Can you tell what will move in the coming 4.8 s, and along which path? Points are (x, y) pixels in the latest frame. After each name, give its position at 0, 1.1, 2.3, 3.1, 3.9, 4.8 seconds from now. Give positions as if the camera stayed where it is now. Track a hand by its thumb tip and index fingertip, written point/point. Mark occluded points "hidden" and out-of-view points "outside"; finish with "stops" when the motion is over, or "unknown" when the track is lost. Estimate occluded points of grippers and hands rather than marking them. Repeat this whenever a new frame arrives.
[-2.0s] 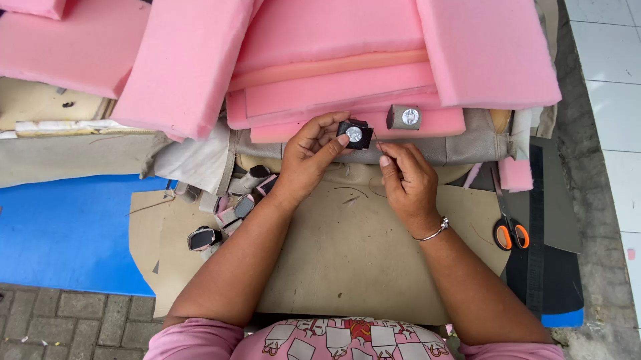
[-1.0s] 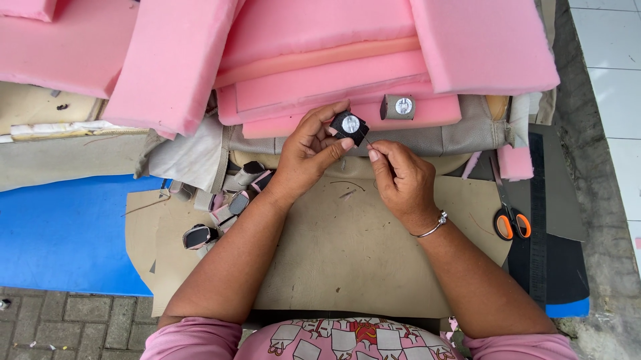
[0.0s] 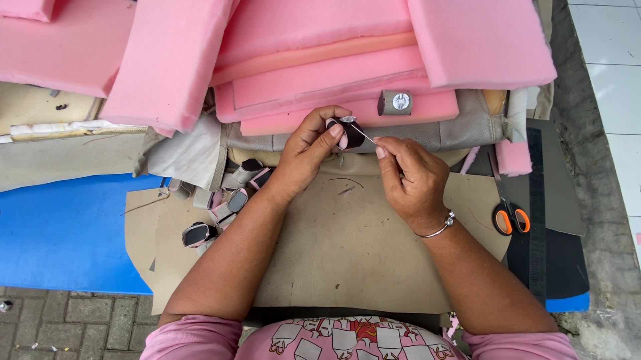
black padded fabric piece with silver button: (347, 133) (355, 134) (339, 123) (333, 118) (346, 185) (344, 187)
long needle with thread: (367, 136) (362, 148) (347, 185) (362, 173) (372, 159) hidden
left hand: (338, 126)/(345, 112) (357, 139)/(347, 108) (338, 123)/(330, 103) (324, 112)/(326, 100) (350, 189)/(362, 171) (348, 183)/(361, 168)
right hand: (384, 146)/(377, 142) (367, 149)/(368, 156) (366, 193)/(364, 190) (367, 163)/(366, 162) (381, 144)/(380, 143) (365, 158)/(351, 155)

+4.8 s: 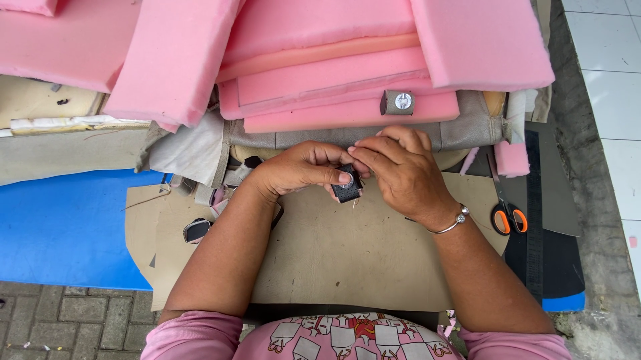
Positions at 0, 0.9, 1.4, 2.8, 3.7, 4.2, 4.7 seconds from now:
black padded fabric piece with silver button: (347, 185) (356, 167) (354, 165) (366, 194) (354, 201) (349, 202) (343, 186)
long needle with thread: hidden (364, 130) (358, 133) (419, 115) (438, 107) (446, 103) (438, 104)
left hand: (351, 181)/(364, 166) (360, 168)/(371, 140) (360, 161)/(372, 132) (372, 197)/(389, 178) (359, 207)/(375, 191) (357, 209)/(371, 195) (344, 184)/(361, 167)
right hand: (368, 156)/(354, 153) (387, 140)/(377, 126) (378, 148)/(376, 138) (415, 128)/(408, 128) (431, 121)/(424, 121) stops

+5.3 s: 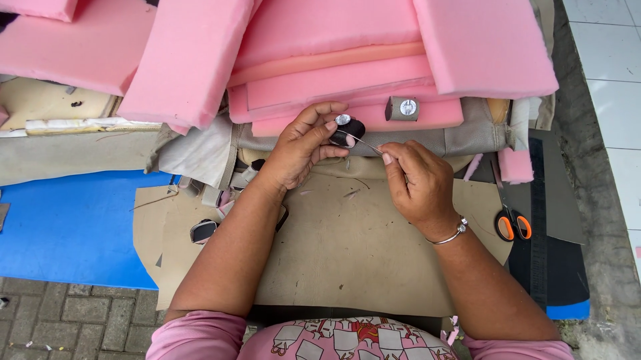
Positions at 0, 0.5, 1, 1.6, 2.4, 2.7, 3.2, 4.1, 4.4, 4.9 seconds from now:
black padded fabric piece with silver button: (347, 132) (353, 142) (357, 144) (359, 139) (354, 134) (362, 143) (375, 180) (370, 168) (360, 146) (345, 133)
long needle with thread: (365, 143) (372, 144) (375, 143) (367, 153) (352, 141) (354, 139) (366, 155) (442, 117) (435, 122) (430, 122)
left hand: (334, 125)/(343, 105) (346, 129)/(354, 119) (352, 136)/(358, 123) (359, 149)/(354, 121) (347, 128)/(346, 114) (355, 138)/(355, 122) (383, 186)/(380, 145) (372, 170)/(371, 150) (357, 138)/(356, 128) (340, 118)/(343, 115)
right hand: (387, 153)/(378, 148) (391, 152)/(383, 148) (392, 151)/(385, 147) (379, 157)/(387, 144) (367, 172)/(378, 134) (368, 166)/(377, 138) (369, 166)/(367, 153) (432, 126)/(432, 127) (426, 133)/(426, 134) (427, 135)/(427, 134)

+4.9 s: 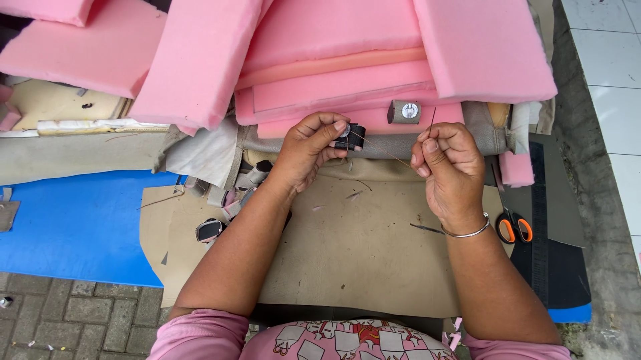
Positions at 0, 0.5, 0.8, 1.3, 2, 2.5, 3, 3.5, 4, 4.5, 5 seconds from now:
black padded fabric piece with silver button: (349, 136) (342, 132) (342, 132) (344, 140) (354, 151) (354, 151) (359, 152) (364, 144) (357, 133) (372, 147) (378, 173)
long needle with thread: (432, 126) (423, 136) (439, 149) (365, 149) (368, 148) (368, 149) (372, 149) (373, 155) (370, 146) (374, 157) (393, 152)
left hand: (343, 121)/(346, 119) (334, 113)/(340, 116) (332, 113)/(339, 116) (338, 112)/(346, 125) (355, 121)/(359, 138) (353, 121)/(359, 136) (363, 130)/(361, 135) (372, 153)/(359, 132) (352, 127)/(347, 119) (375, 147)/(366, 134) (382, 176)/(378, 157)
right hand: (428, 138)/(429, 137) (423, 150)/(426, 148) (432, 158)/(430, 160) (387, 156)/(378, 153) (385, 158)/(377, 152) (385, 158)/(378, 155) (386, 158)/(380, 154) (378, 157)/(379, 158) (378, 157)/(380, 148) (376, 156)/(382, 160) (394, 143)/(394, 148)

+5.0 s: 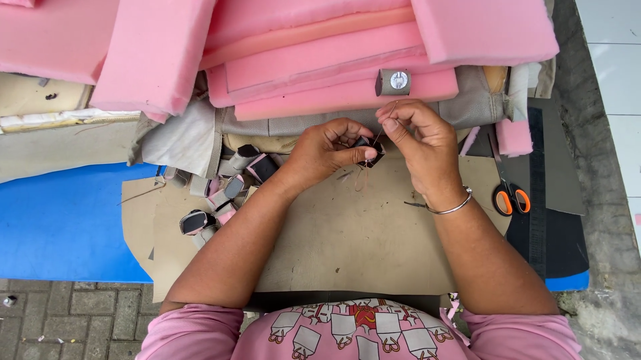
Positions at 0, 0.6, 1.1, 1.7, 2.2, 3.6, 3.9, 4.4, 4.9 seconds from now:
black padded fabric piece with silver button: (369, 151) (368, 156) (362, 127) (360, 87) stops
long needle with thread: (383, 128) (489, 65) (623, 52) (523, 56) (398, 91) hidden hidden hidden hidden
beige padded fabric piece with silver button: hidden hidden hidden hidden hidden (257, 199) (277, 183) (349, 135) (354, 120)
left hand: (372, 154)/(367, 134) (374, 162)/(372, 140) (356, 130)/(360, 112) (355, 101)/(344, 68) (357, 96)/(347, 86) (206, 69)/(260, 61) (264, 68)/(288, 66) (355, 135)/(359, 114) (358, 138)/(354, 91)
right hand: (383, 118)/(383, 123) (471, 84)/(463, 89) (594, 66)/(590, 72) (496, 84)/(496, 90) (410, 100)/(408, 103) (261, 219)/(273, 186) (269, 196)/(292, 185) (370, 107)/(342, 125) (376, 124)/(368, 124)

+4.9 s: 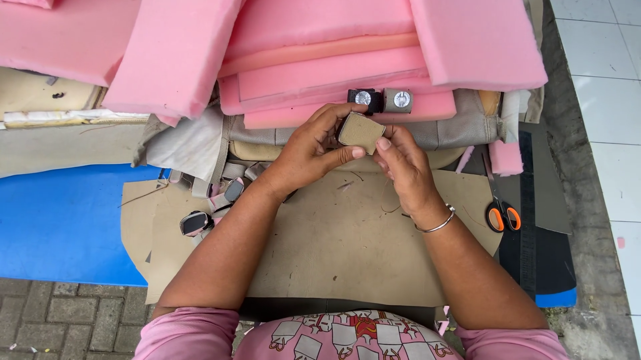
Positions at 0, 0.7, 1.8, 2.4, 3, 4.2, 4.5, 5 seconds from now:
long needle with thread: hidden (400, 135) (365, 126) (362, 137) (363, 139) (368, 142) (366, 139) (366, 147)
beige padded fabric piece with silver button: (361, 133) (357, 137) (347, 115) (345, 128) (346, 139) (351, 140) (353, 129) (354, 126)
left hand: (365, 150)/(363, 105) (351, 144)/(363, 126) (343, 115)/(328, 82) (336, 115)/(337, 108) (341, 119)/(346, 117) (348, 116)/(356, 114) (351, 129)/(350, 103) (363, 138)/(353, 99)
right hand: (381, 138)/(373, 138) (391, 138)/(379, 138) (387, 150)/(375, 128) (384, 145)/(379, 145) (387, 149)/(381, 148) (385, 149)/(381, 148) (376, 150)/(375, 151) (377, 143)/(373, 150)

